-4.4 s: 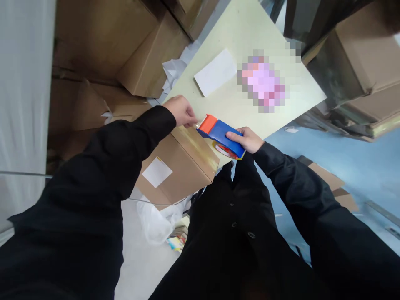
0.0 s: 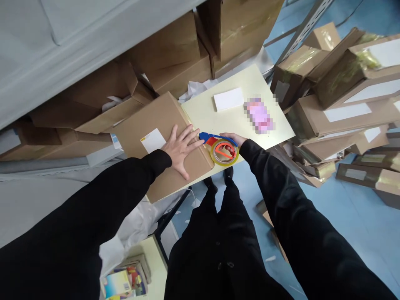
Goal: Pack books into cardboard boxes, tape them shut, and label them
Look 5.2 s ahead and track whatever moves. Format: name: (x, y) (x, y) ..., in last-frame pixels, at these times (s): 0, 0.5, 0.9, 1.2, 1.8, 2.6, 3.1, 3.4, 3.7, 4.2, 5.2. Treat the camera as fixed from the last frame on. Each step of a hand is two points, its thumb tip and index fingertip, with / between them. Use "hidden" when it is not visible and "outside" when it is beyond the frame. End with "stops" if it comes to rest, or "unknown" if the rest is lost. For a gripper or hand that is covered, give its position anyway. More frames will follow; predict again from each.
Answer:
blue and orange tape dispenser: (221, 148) (227, 186) (217, 136) (217, 145) (230, 142) (214, 155) (220, 149) (233, 197) (228, 168) (222, 138) hidden
cardboard box with white stickers: (162, 146) (161, 145) (157, 148) (156, 149) (166, 139) (167, 148) (165, 150) (167, 150) (170, 148) (166, 153) (171, 146)
left hand: (189, 177)/(203, 141) (191, 172)/(203, 138) (170, 172)/(177, 133) (170, 175)/(177, 137) (191, 153)/(186, 117) (195, 135)/(184, 103) (188, 163)/(191, 128) (189, 161)/(190, 126) (187, 145)/(171, 114) (192, 149)/(185, 113) (178, 158)/(168, 116)
right hand: (218, 135)/(215, 140) (231, 174)/(225, 179) (220, 124)/(214, 131) (223, 137)/(218, 145) (233, 133)/(226, 138) (217, 143)/(212, 147) (224, 139)/(219, 146) (233, 183)/(228, 190) (234, 158)/(226, 165) (226, 127)/(221, 136) unknown

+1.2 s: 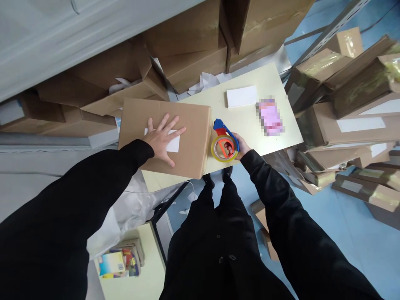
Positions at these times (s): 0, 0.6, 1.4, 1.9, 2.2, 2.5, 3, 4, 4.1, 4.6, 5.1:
blue and orange tape dispenser: (224, 142) (238, 140) (220, 151) (227, 146) (233, 194) (232, 166) (231, 135) hidden hidden hidden hidden
cardboard box with white stickers: (164, 137) (175, 129) (173, 138) (173, 140) (175, 141) (177, 138) (174, 144) (179, 137) (179, 136) (180, 142) (181, 148)
left hand: (175, 165)/(185, 128) (198, 147)/(198, 109) (205, 128)/(197, 94) (194, 156)/(201, 121) (195, 155)/(200, 119) (195, 138)/(183, 104) (200, 142)/(197, 105) (185, 150)/(179, 106) (189, 149)/(186, 106) unknown
right hand: (231, 134)/(225, 142) (241, 131)/(234, 135) (225, 139)/(219, 143) (232, 136)/(226, 143) (235, 181)/(229, 187) (239, 156)/(231, 163) (236, 125)/(229, 133) unknown

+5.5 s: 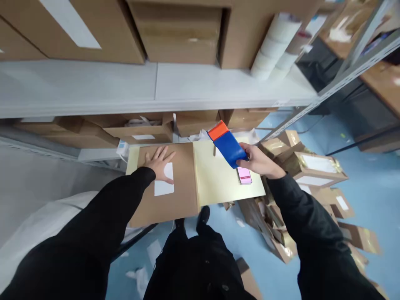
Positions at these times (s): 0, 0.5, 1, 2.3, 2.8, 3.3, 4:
blue and orange tape dispenser: (227, 145) (218, 78) (216, 80) (222, 79) stops
cardboard box with white stickers: (166, 183) (164, 178) (178, 177) (170, 164) (156, 160) (152, 160) (149, 153)
left hand: (172, 182)/(173, 152) (167, 175)/(145, 158) (163, 189)/(150, 166) (133, 164)/(127, 162) (124, 163)/(111, 162) (134, 163)/(129, 157) (220, 144)/(221, 143)
right hand: (234, 160)/(228, 148) (228, 94)/(221, 82) (230, 90)/(230, 69) unknown

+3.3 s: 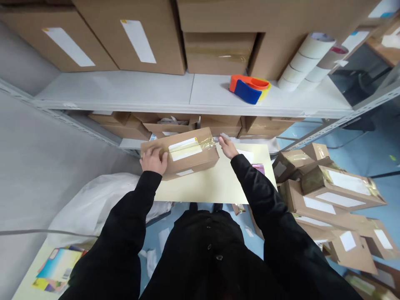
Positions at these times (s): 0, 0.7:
left hand: (166, 154)/(163, 149) (240, 148)/(241, 147)
right hand: (221, 138)/(220, 136) (238, 161)/(236, 156)

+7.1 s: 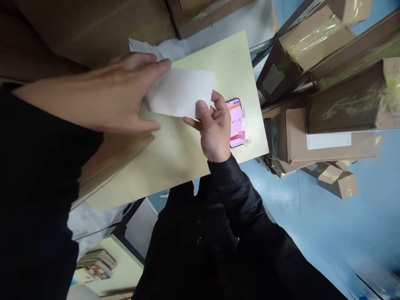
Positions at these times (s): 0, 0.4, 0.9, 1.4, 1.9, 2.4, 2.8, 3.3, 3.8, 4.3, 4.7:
white adhesive label: (180, 92) (168, 79) (127, 79) (114, 77) (113, 84) (101, 81) (96, 72) (121, 65) (124, 71) (101, 60) hidden
folded stack of white labels: (205, 91) (205, 91) (191, 90) (191, 90) (187, 90) (179, 85) (193, 94) (177, 114) stops
left hand: (168, 125)/(172, 64) (167, 83)/(156, 62) (112, 55)/(132, 60) (142, 70)/(146, 61) (131, 61)/(132, 74) (117, 51)/(120, 59) (102, 38)/(102, 45) (134, 41)/(129, 25) (107, 68)/(88, 44) outside unknown
right hand: (202, 100)/(198, 95) (145, 118)/(139, 102) (174, 76)/(167, 58) (161, 67)/(160, 72) (154, 65)/(157, 74) (157, 78)/(160, 46) (165, 81)/(166, 58) (134, 69)/(142, 36) (159, 75)/(160, 64) (159, 69)/(159, 60) unknown

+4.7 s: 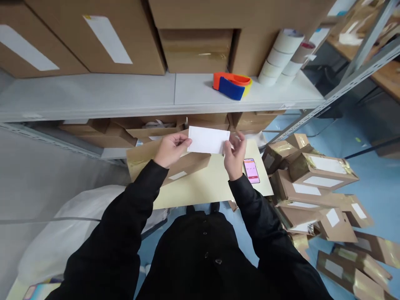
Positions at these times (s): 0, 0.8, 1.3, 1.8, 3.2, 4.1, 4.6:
white adhesive label: (208, 140) (188, 158) (182, 178) (190, 174) (172, 164) (174, 168) (177, 154)
left hand: (194, 141)/(191, 142) (178, 181)/(179, 180) (185, 184)/(188, 184) (193, 183)/(193, 183) (186, 183)/(188, 186) (170, 184)/(171, 187) (126, 151)/(125, 153)
right hand: (226, 143)/(230, 135) (186, 204)/(182, 182) (189, 188)/(182, 181) (199, 186)/(190, 181) (188, 185)/(187, 182) (190, 180)/(193, 180) (204, 164)/(208, 165)

